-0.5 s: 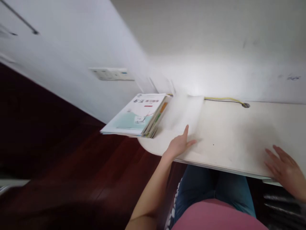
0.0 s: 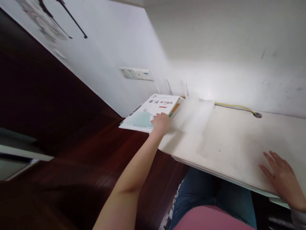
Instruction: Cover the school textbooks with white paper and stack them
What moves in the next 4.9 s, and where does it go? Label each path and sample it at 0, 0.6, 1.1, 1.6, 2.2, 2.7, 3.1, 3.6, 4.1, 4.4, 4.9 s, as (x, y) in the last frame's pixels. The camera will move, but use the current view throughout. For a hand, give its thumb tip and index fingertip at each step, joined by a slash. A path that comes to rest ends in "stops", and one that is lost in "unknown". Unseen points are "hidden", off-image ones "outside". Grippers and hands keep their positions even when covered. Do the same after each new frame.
white and teal calligraphy textbook: (175, 104) (217, 91) (216, 135) (219, 136) (226, 135) (237, 137) (234, 136) (235, 136) (238, 138) (238, 140) (238, 141)
clear plastic book cover: (258, 153) (258, 153) (258, 153) (258, 153) (258, 153) (258, 153) (268, 151) (267, 151) (267, 151) (267, 151) (262, 151)
right hand: (262, 167)/(265, 154) (243, 167)/(244, 154) (244, 168)/(245, 156) (239, 167)/(238, 156) (235, 156)/(234, 145) (267, 156)/(271, 153) (275, 169)/(278, 162) (278, 171)/(272, 163) (278, 171)/(273, 164) (279, 171)/(274, 163) (286, 182)/(290, 175)

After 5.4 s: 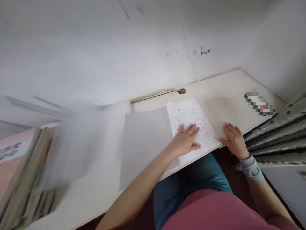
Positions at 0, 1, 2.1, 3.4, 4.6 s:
white and teal calligraphy textbook: (172, 133) (175, 130) (179, 129) (191, 126) (190, 127)
clear plastic book cover: (200, 123) (194, 125) (185, 126) (191, 126) (188, 127)
left hand: (201, 145)/(200, 128) (204, 140)/(200, 123) (189, 133)/(184, 119) (147, 135)/(150, 133) (145, 166)/(159, 149)
right hand: (220, 138)/(223, 126) (222, 120)/(218, 114) (223, 118)/(220, 112) (209, 137)/(209, 126) (210, 135)/(211, 126)

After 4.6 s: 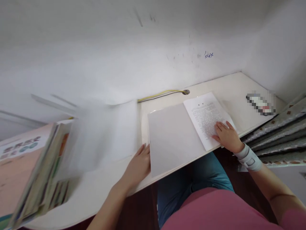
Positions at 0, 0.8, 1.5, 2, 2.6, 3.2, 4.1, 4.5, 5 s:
white and teal calligraphy textbook: (193, 126) (191, 122) (194, 123) (199, 120) (214, 117) (214, 118) (213, 119) (211, 117) (210, 118)
clear plastic book cover: (191, 127) (189, 123) (191, 124) (197, 117) (207, 119) (198, 124) (198, 124) (198, 124) (195, 123)
left hand: (151, 162)/(163, 147) (148, 157)/(156, 147) (154, 144)/(158, 143) (185, 112)/(180, 119) (198, 127)/(194, 120) (201, 129)/(196, 121) (214, 116)/(211, 124) (212, 112)/(213, 119) (195, 124)/(190, 114)
right hand: (213, 134)/(213, 126) (196, 134)/(198, 119) (200, 133)/(198, 125) (206, 125)/(201, 116) (234, 117)/(231, 108) (232, 110)/(229, 105) (213, 117)/(208, 106) (221, 116)/(218, 102) (201, 131)/(195, 118)

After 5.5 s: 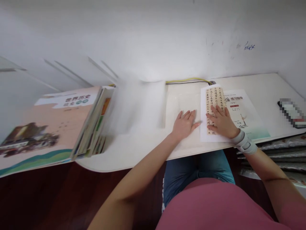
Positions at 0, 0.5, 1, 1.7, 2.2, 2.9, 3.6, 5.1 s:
white and teal calligraphy textbook: (229, 115) (225, 114) (227, 118) (224, 118) (224, 118) (222, 119) (221, 120) (221, 121)
clear plastic book cover: (210, 118) (208, 119) (209, 121) (209, 122) (211, 123) (209, 121) (209, 124) (205, 126)
left hand: (200, 123)/(195, 111) (199, 125)/(196, 114) (200, 125)/(195, 112) (200, 126)/(199, 120) (200, 122)/(198, 121) (186, 104)/(189, 106) (203, 119)/(200, 114) (184, 105)/(184, 105)
right hand: (208, 125)/(207, 114) (208, 98)/(210, 87) (205, 98)/(207, 89) (207, 92)/(209, 85) (219, 136)/(217, 124) (201, 141)/(198, 132) (205, 142)/(198, 134) (193, 114)/(189, 105)

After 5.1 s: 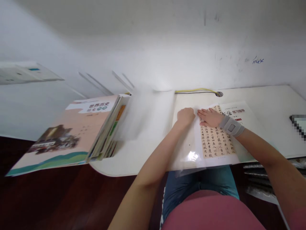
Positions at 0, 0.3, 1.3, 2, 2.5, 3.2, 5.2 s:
white and teal calligraphy textbook: (228, 133) (228, 133) (228, 132) (229, 129) (229, 129) (228, 130) (220, 138)
clear plastic book cover: (210, 137) (211, 134) (215, 135) (218, 132) (221, 131) (221, 132) (220, 138)
left hand: (191, 114)/(191, 115) (188, 108)/(189, 109) (214, 151)/(210, 132) (214, 137)/(209, 124) (219, 141)/(213, 123) (232, 153)/(228, 133) (235, 117)/(238, 116)
right hand: (199, 124)/(196, 114) (198, 125)/(195, 115) (225, 118)/(225, 110) (230, 113)/(228, 108) (230, 113)/(228, 108) (225, 114)/(221, 106) (278, 138)/(260, 129)

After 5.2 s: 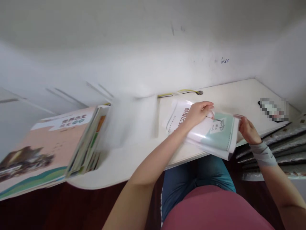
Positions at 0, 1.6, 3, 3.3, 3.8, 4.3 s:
white and teal calligraphy textbook: (203, 129) (196, 122) (194, 123) (197, 121) (195, 121) (193, 121)
clear plastic book cover: (203, 129) (197, 121) (194, 122) (197, 120) (195, 119) (193, 120)
left hand: (210, 107)/(213, 106) (172, 105)/(170, 109) (186, 111)/(184, 105) (173, 112)/(167, 109) (172, 106)/(169, 100) (169, 105)/(167, 107)
right hand: (247, 118)/(235, 115) (216, 100)/(217, 104) (193, 110)/(194, 104) (205, 106)/(205, 101) (206, 105)/(205, 101) (212, 99)/(212, 101)

